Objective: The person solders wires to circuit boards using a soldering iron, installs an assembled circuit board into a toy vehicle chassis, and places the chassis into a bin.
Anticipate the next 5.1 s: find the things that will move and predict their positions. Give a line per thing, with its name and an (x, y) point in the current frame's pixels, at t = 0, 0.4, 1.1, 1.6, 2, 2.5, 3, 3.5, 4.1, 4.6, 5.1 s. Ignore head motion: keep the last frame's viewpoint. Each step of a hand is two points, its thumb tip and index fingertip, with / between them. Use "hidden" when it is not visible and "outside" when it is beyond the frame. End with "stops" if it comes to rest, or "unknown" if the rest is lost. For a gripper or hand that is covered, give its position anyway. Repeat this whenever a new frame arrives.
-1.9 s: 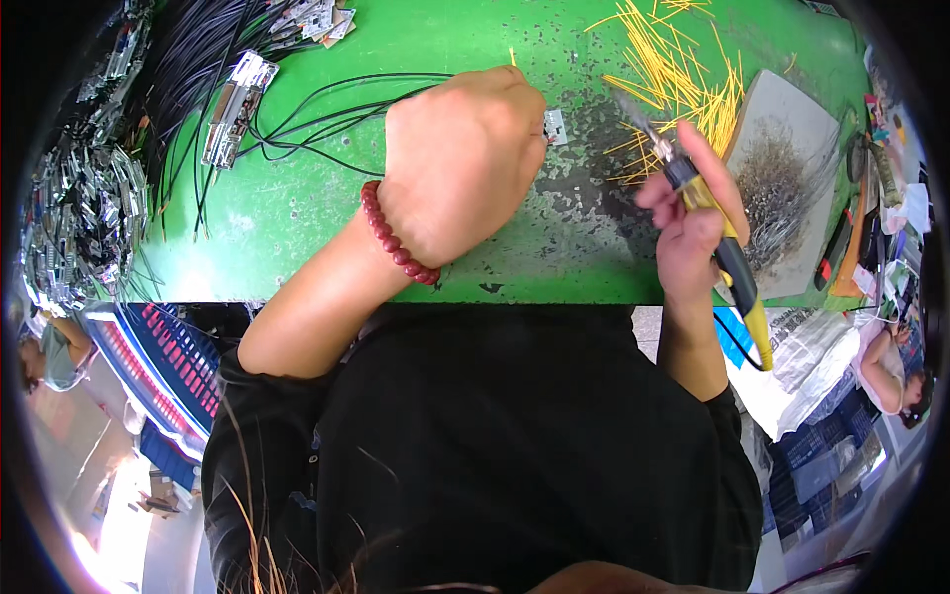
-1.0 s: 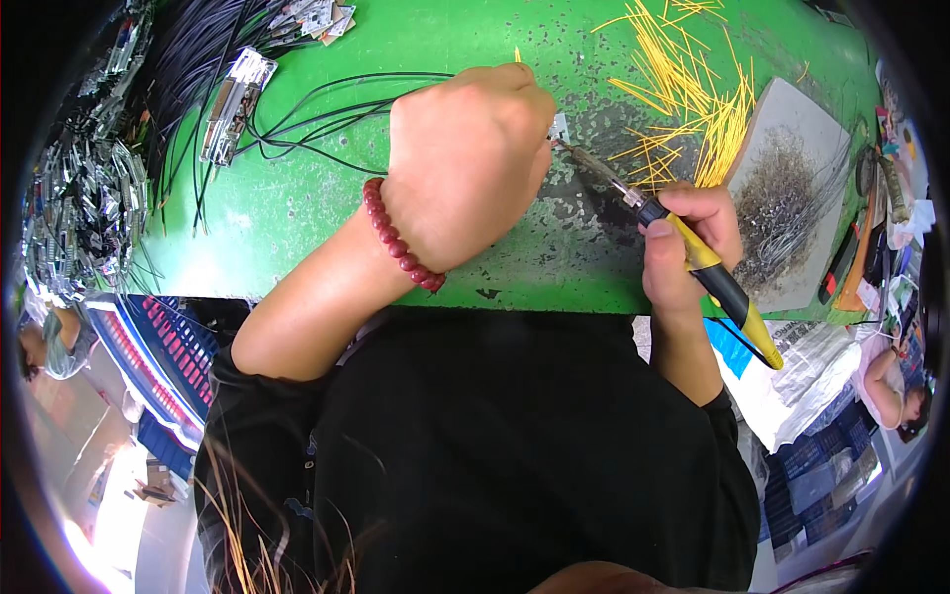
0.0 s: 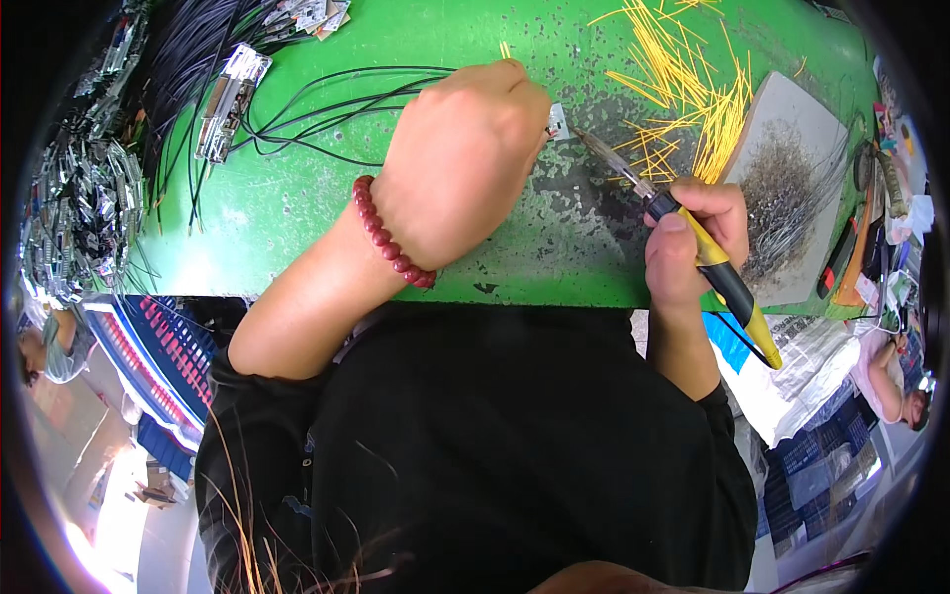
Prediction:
yellow and black soldering iron: (689, 238) (686, 232) (695, 231) (691, 233) (686, 228) (694, 234) (684, 233) (645, 193) (656, 174) hidden (783, 221)
black plastic toy vehicle chassis: hidden hidden hidden hidden hidden hidden hidden hidden hidden outside (528, 46)
left hand: (525, 125)/(517, 126) (525, 119)/(513, 120) (526, 120)/(510, 121) (529, 120)/(513, 118) (528, 119)/(512, 118) (526, 116)/(511, 118) (520, 136)/(516, 130) outside unknown
right hand: (663, 216)/(679, 193) (658, 210)/(674, 187) (671, 219)/(692, 195) (656, 206)/(675, 188) (654, 212)/(675, 187) (668, 220)/(692, 193) (629, 187)/(649, 148) (603, 152)/(613, 122) (615, 143)/(625, 117) unknown

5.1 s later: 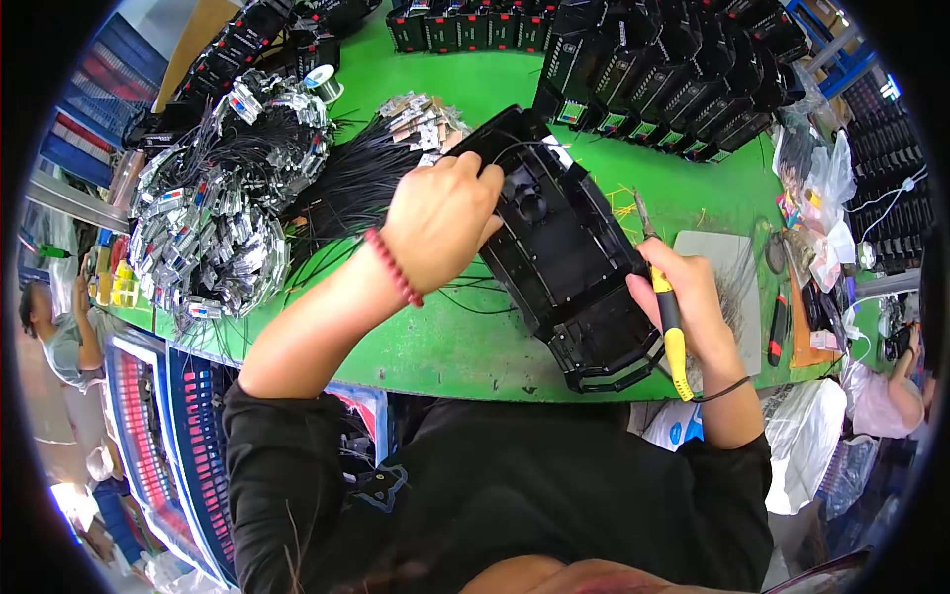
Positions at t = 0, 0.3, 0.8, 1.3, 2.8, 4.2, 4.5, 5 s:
yellow and black soldering iron: (662, 290) (666, 302) (628, 180) (639, 295) (617, 303) (601, 309) (586, 318) (598, 323)
black plastic toy vehicle chassis: (557, 249) (559, 272) (525, 211) (507, 238) stops
left hand: (497, 230)/(495, 190) (504, 217)/(506, 201) (523, 271)/(555, 247) (549, 295)/(545, 290) (550, 301)/(547, 297) (553, 305)/(550, 300) (556, 306)/(557, 299) (548, 299)/(549, 297)
right hand: (633, 282)/(639, 263) (637, 291)/(642, 273) (614, 159)/(607, 150) (603, 261)/(611, 243) (580, 300)/(594, 270) (578, 306)/(574, 280) (570, 312)/(568, 286) (577, 309)/(583, 280)

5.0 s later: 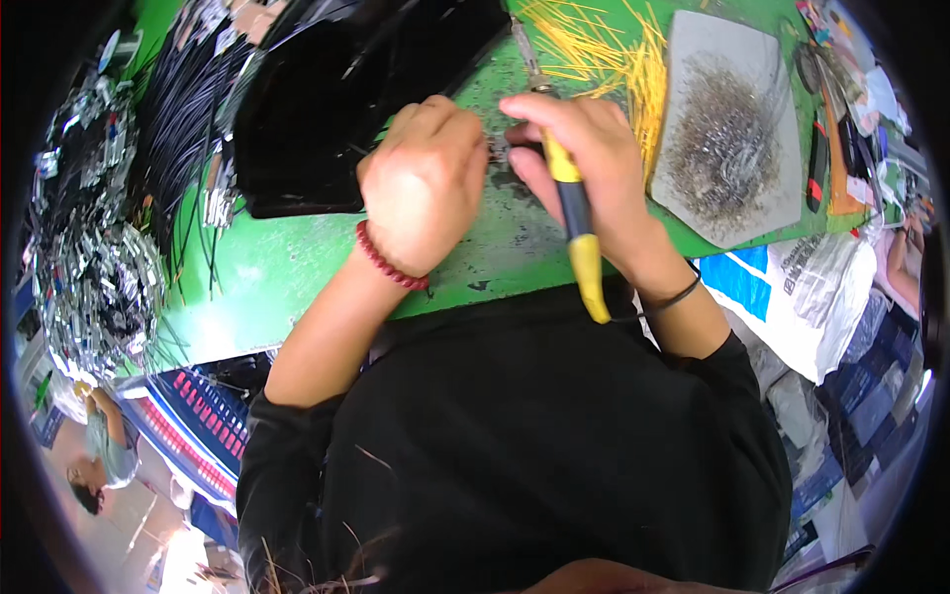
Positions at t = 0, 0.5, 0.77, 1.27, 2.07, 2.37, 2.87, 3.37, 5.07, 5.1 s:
yellow and black soldering iron: (563, 171) (808, 280) (794, 283) (790, 272) (650, 195) (648, 188) (639, 189) stops
right hand: (521, 150)/(517, 102) (807, 255)/(805, 240) (788, 251)/(786, 245) (786, 243)/(785, 240) (622, 177)/(623, 158) (621, 175)/(623, 158) (611, 178)/(614, 160) (624, 176)/(629, 154) (609, 181)/(620, 158) (609, 182)/(619, 159)

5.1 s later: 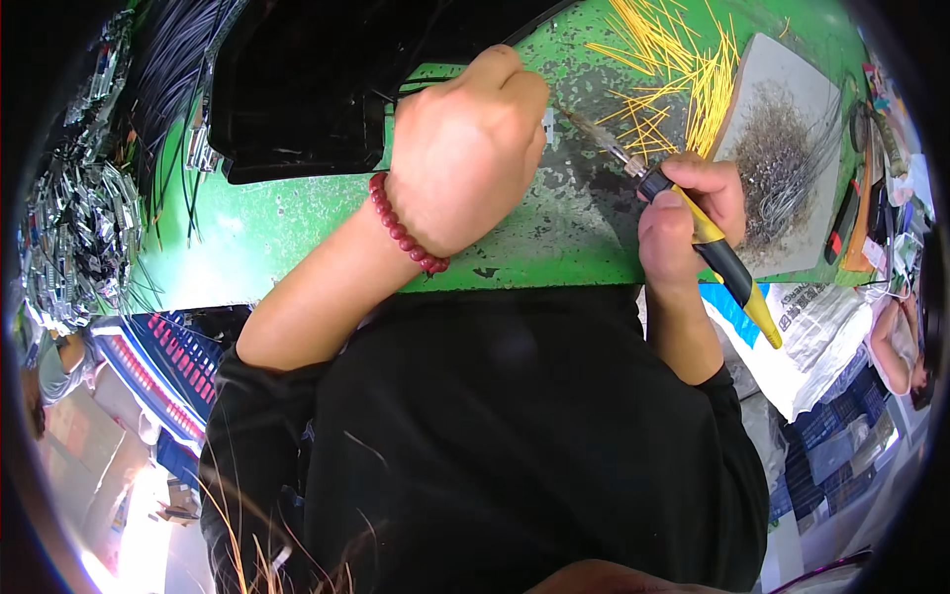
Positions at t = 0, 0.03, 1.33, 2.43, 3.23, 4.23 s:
yellow and black soldering iron: (687, 217) (687, 217) (690, 191) (597, 170) (645, 188) (676, 213)
small circuit board with black and yellow wires: (548, 123) (548, 123) hidden (553, 104) (552, 117) (561, 116)
left hand: (519, 112)/(518, 117) (520, 112)/(517, 117) (519, 123)/(520, 124) (532, 110)/(535, 81) (513, 151)/(516, 141) (559, 190)/(551, 187)
right hand: (657, 194)/(671, 169) (657, 195)/(670, 171) (660, 168)/(687, 119) (570, 134)/(571, 112) (604, 136)/(614, 116) (580, 204)/(639, 145)

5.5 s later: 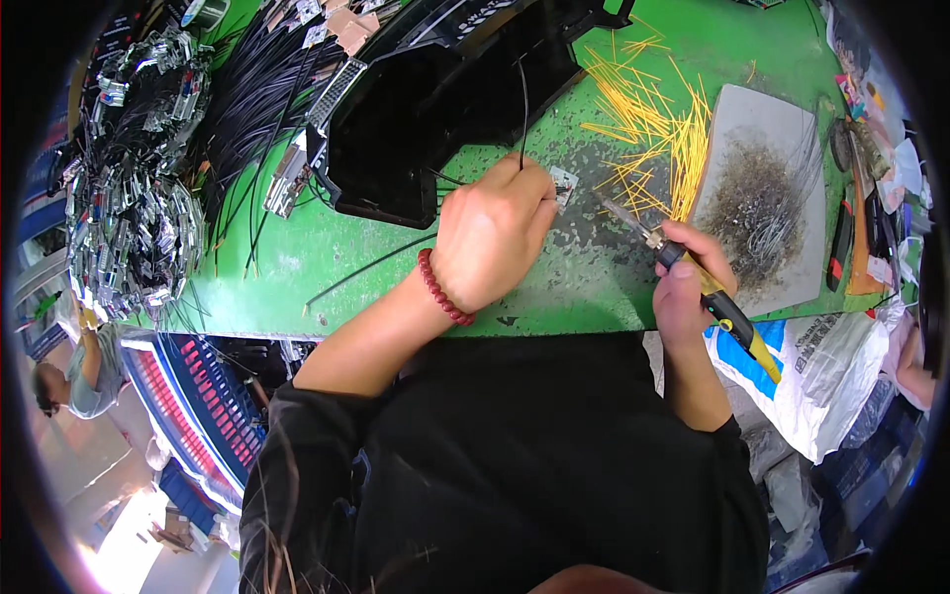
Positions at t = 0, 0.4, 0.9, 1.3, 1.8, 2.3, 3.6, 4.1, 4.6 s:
yellow and black soldering iron: (695, 282) (679, 290) (668, 282) (672, 283) (668, 287) (677, 280) (746, 210) (778, 225) (682, 206)
black plastic toy vehicle chassis: (445, 101) (445, 101) (445, 101) (445, 101) (445, 101) (445, 101) (445, 101) (445, 101) (543, 60)
small circuit board with black and yellow wires: (563, 184) (563, 184) (563, 184) (563, 184) (563, 184) (563, 184) (706, 147) (739, 135) hidden
chrome toy light bar with wires: (291, 174) (291, 174) (291, 174) (291, 174) (291, 174) (291, 174) hidden outside hidden
left hand: (547, 204)/(539, 201) (546, 202)/(541, 196) (543, 200)/(541, 198) (544, 199)/(542, 198) (545, 199)/(543, 198) (546, 199)/(542, 198) (365, 246)/(388, 213) (503, 16)/(551, 1) (525, 20)/(501, 23)
right hand: (682, 270)/(668, 228) (638, 270)/(659, 250) (629, 263)/(649, 245) (635, 267)/(655, 247) (629, 269)/(648, 250) (638, 262)/(661, 238) (664, 145)/(717, 99) (748, 150)/(795, 138) (635, 151)/(610, 131)

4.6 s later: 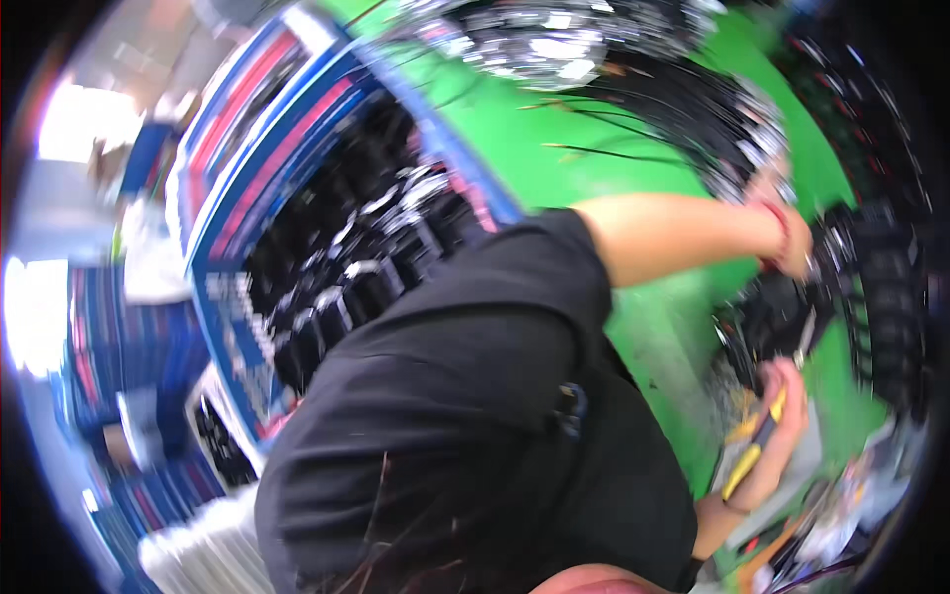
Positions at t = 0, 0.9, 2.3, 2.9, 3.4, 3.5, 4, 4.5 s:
yellow and black soldering iron: (769, 420) (760, 445) (738, 427) (747, 414) (746, 398) (760, 411) (727, 405) (743, 501)
black plastic toy vehicle chassis: (784, 304) (348, 192) hidden hidden hidden hidden hidden hidden
small circuit board with black wires: hidden hidden hidden hidden (733, 197) (774, 241) (723, 366) hidden
left hand: (798, 282)/(784, 263) (321, 196)/(313, 200) (736, 182)/(730, 175) (732, 180)/(730, 175) (740, 182)/(737, 174) (743, 228)/(746, 221) (674, 274)/(680, 272) (726, 361)/(732, 356)
right hand: (776, 382)/(782, 365) (782, 375)/(801, 357) (734, 401)/(743, 390) (742, 385)/(752, 371) (741, 363)/(756, 349) (753, 366)/(778, 356) (723, 365)/(746, 358) (755, 472)/(768, 464)

